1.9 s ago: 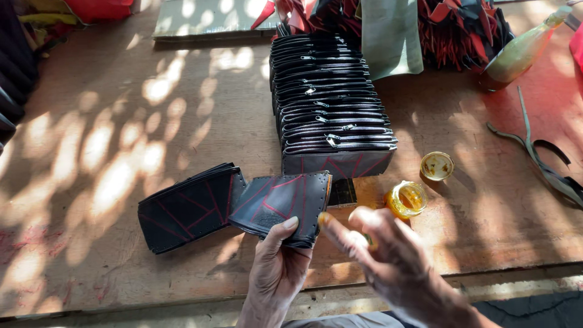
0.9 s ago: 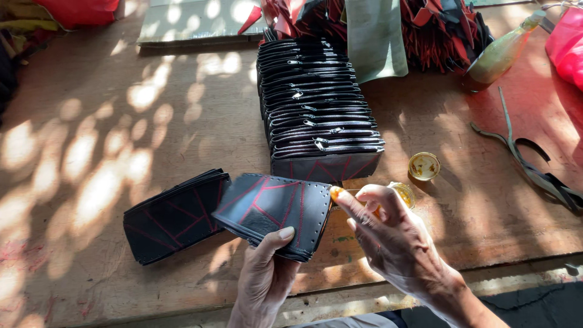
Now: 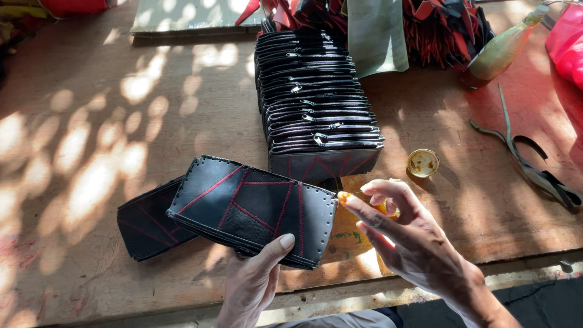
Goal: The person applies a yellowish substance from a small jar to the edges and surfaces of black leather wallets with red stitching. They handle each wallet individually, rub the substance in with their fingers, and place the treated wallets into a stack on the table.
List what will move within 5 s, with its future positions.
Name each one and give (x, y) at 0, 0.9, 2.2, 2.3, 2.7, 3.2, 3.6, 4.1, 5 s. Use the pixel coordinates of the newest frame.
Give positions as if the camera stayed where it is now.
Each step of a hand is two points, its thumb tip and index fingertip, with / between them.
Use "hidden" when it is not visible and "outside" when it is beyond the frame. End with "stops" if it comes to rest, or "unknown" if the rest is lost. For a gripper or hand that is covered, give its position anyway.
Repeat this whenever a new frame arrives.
black wallet with red stitching: (254, 210) (248, 202) (250, 198) (250, 197) (249, 196) (250, 196) (235, 200) (209, 257) (218, 260)
left hand: (287, 242)/(267, 207) (283, 232)/(263, 197) (285, 220)/(271, 196) (284, 218)/(270, 195) (284, 219)/(267, 197) (286, 220)/(268, 196) (260, 229)/(262, 215) (233, 216)/(235, 228) (235, 215)/(241, 233)
right hand: (363, 230)/(345, 206) (373, 247)/(335, 221) (361, 256)/(328, 231) (362, 254)/(327, 233) (357, 255)/(322, 239) (353, 257)/(325, 239) (413, 233)/(409, 196) (410, 232)/(407, 200) (347, 319)/(330, 244)

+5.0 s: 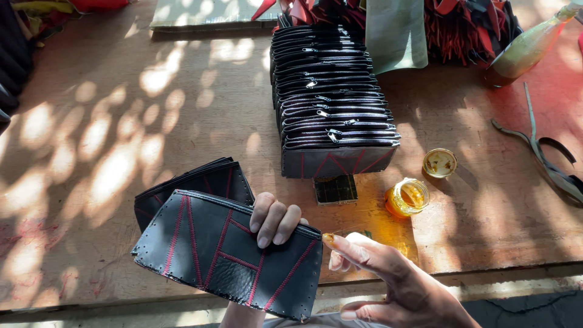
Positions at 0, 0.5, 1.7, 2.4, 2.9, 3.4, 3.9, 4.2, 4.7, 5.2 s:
black wallet with red stitching: (230, 253) (231, 248) (230, 226) (222, 216) (215, 223) (225, 222) (227, 222) (225, 220) (210, 209) (325, 171)
left hand: (248, 209)/(253, 228) (244, 204)/(254, 224) (246, 189)/(253, 206) (246, 174)/(244, 196) (238, 187)/(240, 203) (246, 184)/(248, 203) (249, 183)/(250, 204) (249, 178)/(251, 200) (231, 167)/(235, 186) (316, 176)/(314, 164)
right hand: (358, 319)/(342, 243) (338, 308)/(322, 244) (350, 272)/(331, 233) (347, 276)/(311, 263) (422, 232)/(423, 201) (376, 274)/(370, 222) (347, 296)/(334, 255) (343, 284)/(324, 221) (339, 293)/(303, 287) (348, 317)/(325, 290)

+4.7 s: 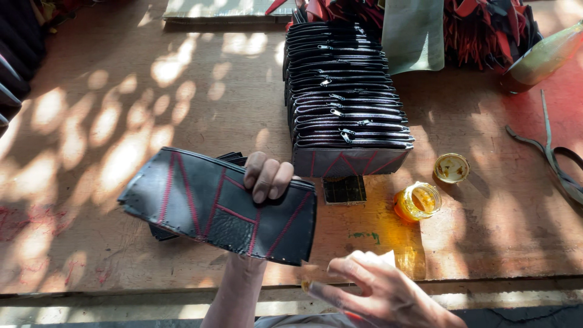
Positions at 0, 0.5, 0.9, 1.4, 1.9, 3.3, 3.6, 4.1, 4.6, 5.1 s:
black wallet with red stitching: (221, 206) (336, 173) (369, 172) (370, 173) (359, 173) stops
small stack of black wallets: (228, 159) (228, 159) (228, 159) (228, 159) (228, 159) (531, 93) (465, 122) (459, 122) stops
small jar of yellow glue: (417, 202) (417, 202) (417, 202) (417, 202) (417, 202) (417, 202) (417, 202) (417, 202) (417, 202) (413, 262)
round glue-stained jar lid: (451, 168) (451, 168) (451, 168) (451, 168) (451, 168) (451, 168) (451, 168) (451, 168) (442, 209) (438, 257)
left hand: (242, 164)/(245, 183) (326, 177)/(325, 164) (366, 170)/(362, 159) (368, 169)/(362, 158) (326, 128)/(333, 116) (496, 125)/(482, 65) (460, 135)/(457, 93) (447, 157)/(462, 129) (394, 265)/(383, 218) (405, 287)/(412, 232)
right hand: (343, 295)/(308, 288) (351, 319)/(329, 291) (354, 319)/(342, 293) (355, 318)/(341, 293) (357, 317)/(340, 290) (434, 270)/(473, 225) (441, 252)/(475, 207) (419, 210)/(460, 168) (427, 236)/(437, 191) (441, 306)/(455, 222)

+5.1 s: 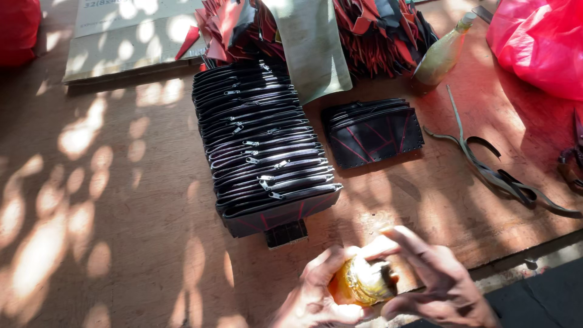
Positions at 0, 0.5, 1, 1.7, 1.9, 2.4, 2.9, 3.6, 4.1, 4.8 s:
small jar of yellow glue: (357, 283) (317, 290) (316, 289) (299, 313) (299, 310) (300, 311) (305, 291) (316, 327) outside outside
round glue-stained jar lid: (374, 276) (327, 274) (330, 272) (303, 300) (302, 296) (301, 301) (307, 279) (327, 319) outside (314, 327)
left hand: (362, 303)/(356, 247) (321, 318)/(331, 251) (333, 315)/(332, 256) outside/(326, 283) (325, 326)/(324, 273) outside/(302, 267) (329, 313)/(320, 270) outside/(339, 317) outside/(321, 324) outside/(308, 302)
right hand: (392, 318)/(389, 232) (339, 299)/(310, 233) (338, 297)/(326, 218) outside/(302, 268) (316, 321)/(298, 272) outside/(308, 286) (331, 290)/(325, 275) outside outside outside/(313, 325)

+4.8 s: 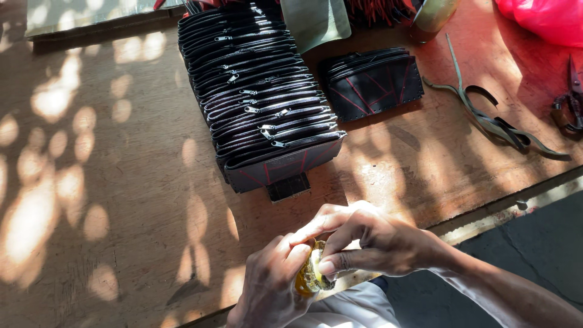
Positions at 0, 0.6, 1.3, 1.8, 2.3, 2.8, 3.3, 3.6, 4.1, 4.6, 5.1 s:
small jar of yellow glue: (312, 272) (307, 262) (304, 264) (288, 256) (296, 272) (293, 253) (297, 263) (307, 246) (374, 177) (385, 132) (385, 132)
round glue-stained jar lid: (323, 266) (317, 259) (314, 255) (292, 245) (306, 267) (301, 247) (298, 255) (309, 236) (376, 171) (390, 126) (390, 126)
left hand: (321, 275)/(313, 250) (318, 270)/(305, 248) (309, 273)/(307, 236) (287, 288)/(304, 244) (290, 309)/(316, 264) (296, 299)/(314, 252) (303, 301)/(318, 253) (322, 273)/(324, 233) (394, 190)/(379, 162) (382, 194)/(351, 159) (320, 214)/(313, 208)
right hand: (325, 275)/(321, 266) (316, 261)/(317, 257) (318, 247)/(311, 237) (343, 266)/(321, 213) (381, 258)/(347, 267) (362, 225)/(318, 242) (344, 289)/(307, 199) (329, 247)/(319, 215) (388, 219)/(406, 187) (449, 215)/(387, 175) (318, 253)/(316, 233)

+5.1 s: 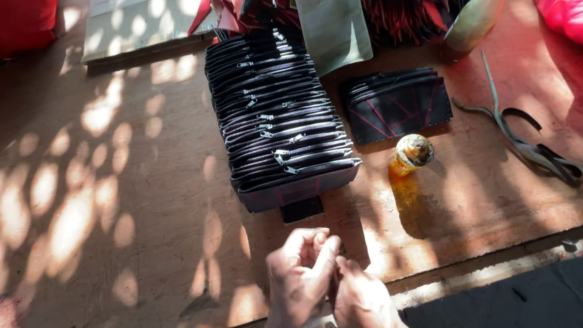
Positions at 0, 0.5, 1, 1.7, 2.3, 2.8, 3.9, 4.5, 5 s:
left hand: (336, 240)/(330, 232) (300, 226)/(303, 242) (298, 229)/(307, 226) (281, 222)/(301, 223) (296, 242)/(291, 222) (280, 236)/(290, 223) (284, 239)/(315, 221) (305, 229)/(318, 213) (301, 220)/(323, 244)
right hand: (335, 277)/(334, 256) (314, 286)/(321, 265) (317, 287)/(330, 268) (313, 278)/(307, 251) (313, 289)/(313, 264) (308, 292)/(301, 261) (372, 279)/(315, 251) (374, 277)/(310, 245) (365, 276)/(304, 246)

